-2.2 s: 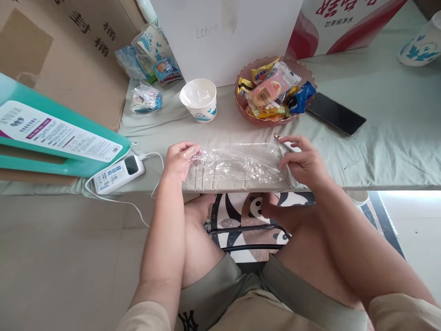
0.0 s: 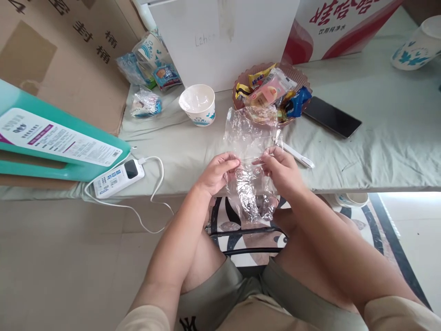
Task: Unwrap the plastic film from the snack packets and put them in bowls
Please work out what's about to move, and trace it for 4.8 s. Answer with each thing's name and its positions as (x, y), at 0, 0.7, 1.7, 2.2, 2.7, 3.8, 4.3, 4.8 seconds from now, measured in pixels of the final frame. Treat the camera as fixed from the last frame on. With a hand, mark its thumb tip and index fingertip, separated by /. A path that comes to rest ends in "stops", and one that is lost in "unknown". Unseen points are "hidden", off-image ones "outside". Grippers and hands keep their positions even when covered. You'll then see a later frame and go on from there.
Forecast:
clear plastic film: (252, 164) (246, 152) (245, 172) (245, 164) (243, 163) (248, 151) (189, 104) (197, 100)
left hand: (242, 163)/(239, 163) (235, 168)/(238, 165) (228, 146)/(223, 152) (237, 161)/(237, 158) (226, 157)/(230, 162) (224, 151)/(222, 149) (202, 144)/(202, 149) (191, 145)/(190, 151)
right hand: (260, 155)/(265, 157) (262, 165)/(257, 161) (255, 167)/(255, 163) (255, 162)/(255, 158) unknown

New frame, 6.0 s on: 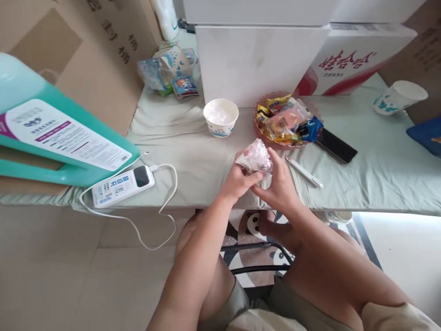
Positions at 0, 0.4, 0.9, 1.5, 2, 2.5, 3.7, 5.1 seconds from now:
clear plastic film: (254, 158) (240, 158) (246, 159) (258, 165) (263, 173) (246, 163) (238, 158) (246, 166)
bunch of red and blue snack packets: (254, 158) (241, 157) (246, 159) (258, 164) (266, 173) (249, 163) (244, 159) (260, 169)
white utility knife: (305, 173) (305, 173) (299, 164) (306, 170) (300, 163) (307, 164) (287, 185) (334, 167)
left hand: (267, 171)/(253, 151) (246, 160)/(227, 141) (256, 167)/(243, 150) (265, 165)/(259, 161) (278, 175)/(268, 176) (258, 157)/(243, 154) (244, 149)/(234, 151) (221, 158)/(219, 159)
right hand: (252, 182)/(265, 149) (289, 167)/(288, 158) (294, 169)/(293, 167) (285, 173)/(287, 175) (278, 166)/(280, 157) (297, 158)/(285, 161) (261, 178)/(266, 195) (300, 171)/(291, 173)

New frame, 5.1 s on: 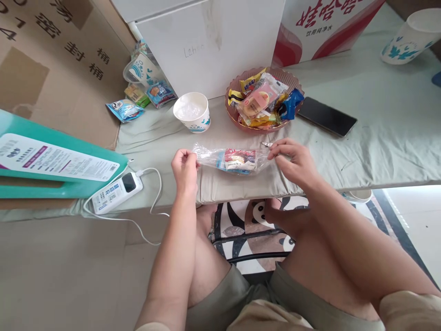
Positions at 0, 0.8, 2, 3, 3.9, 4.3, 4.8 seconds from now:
clear plastic film: (229, 159) (244, 164) (221, 166) (220, 167) (225, 157) (228, 159) (229, 160)
bunch of red and blue snack packets: (238, 160) (240, 164) (231, 164) (242, 155) (318, 51) (277, 67) (273, 69)
left hand: (195, 156)/(192, 157) (218, 159)/(216, 167) unknown
right hand: (278, 156)/(268, 160) (276, 138)/(267, 137) (253, 173)/(250, 175) (244, 165)/(240, 147) (320, 51)/(329, 36) (274, 77)/(281, 62) (280, 89)/(273, 76)

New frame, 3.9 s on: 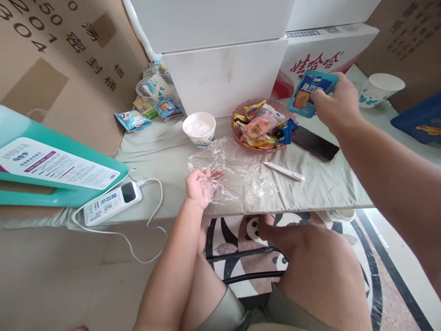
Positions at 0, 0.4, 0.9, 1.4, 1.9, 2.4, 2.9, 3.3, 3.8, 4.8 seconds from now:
clear plastic film: (231, 173) (234, 175) (235, 175) (233, 175) (224, 193) (239, 183) (240, 186) (243, 178) (241, 176) (249, 174)
bunch of red and blue snack packets: (310, 94) (276, 100) (273, 101) (273, 109) (280, 111) stops
left hand: (206, 175)/(205, 177) (210, 174)/(207, 177) (210, 174)/(208, 177) (210, 174)/(208, 177) (194, 177)/(191, 193) (203, 169)/(203, 171) (206, 167)/(205, 171) (211, 173)/(208, 172) (201, 171)/(198, 171) (215, 185)/(202, 151)
right hand: (312, 94)/(318, 86) (275, 108)/(280, 97) (278, 117)/(273, 106) (281, 112)/(270, 105) (247, 185)/(247, 168) (276, 161)/(275, 165) (272, 166)/(274, 168) (274, 168)/(277, 163) (288, 165)/(284, 169) (289, 158)/(293, 168)

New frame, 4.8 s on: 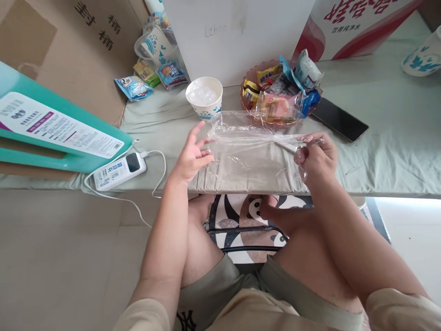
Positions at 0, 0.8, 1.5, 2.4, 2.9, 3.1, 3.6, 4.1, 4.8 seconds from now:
clear plastic film: (254, 150) (251, 156) (242, 164) (239, 169) (247, 150) (247, 152) (248, 153) (249, 155) (243, 151)
left hand: (217, 159)/(204, 121) (202, 150)/(199, 152) (207, 147)/(200, 140) (196, 135)/(199, 130) (228, 156)/(216, 131) (215, 145)/(211, 133) (229, 152)/(223, 141) (234, 155)/(222, 134) (225, 151)/(217, 135)
right hand: (303, 133)/(305, 145) (295, 148)/(296, 155) (291, 171)/(273, 176) (259, 163)/(264, 165) (258, 152)/(262, 156) (259, 151)/(265, 156) (260, 151)/(266, 157) (258, 155)/(277, 129) (266, 155)/(261, 141)

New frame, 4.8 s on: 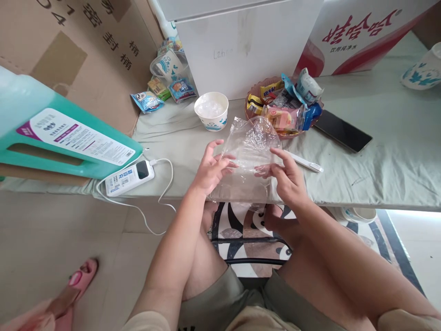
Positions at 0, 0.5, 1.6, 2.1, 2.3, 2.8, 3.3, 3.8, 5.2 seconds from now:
clear plastic film: (248, 160) (249, 162) (247, 169) (252, 166) (252, 172) (250, 168) (255, 169) (223, 152) (216, 106)
left hand: (231, 160)/(224, 145) (237, 172)/(236, 156) (240, 166)/(236, 162) (234, 164)/(230, 158) (224, 159)/(227, 164) (229, 170)/(232, 160) (253, 171)/(250, 158) (221, 155)/(217, 150) (214, 113)/(217, 106)
right hand: (271, 164)/(266, 151) (265, 174)/(264, 154) (262, 170)/(262, 159) (270, 165)/(267, 157) (275, 164)/(271, 164) (266, 163)/(266, 158) (259, 174)/(265, 174) (263, 169)/(259, 167) (258, 170)/(255, 170)

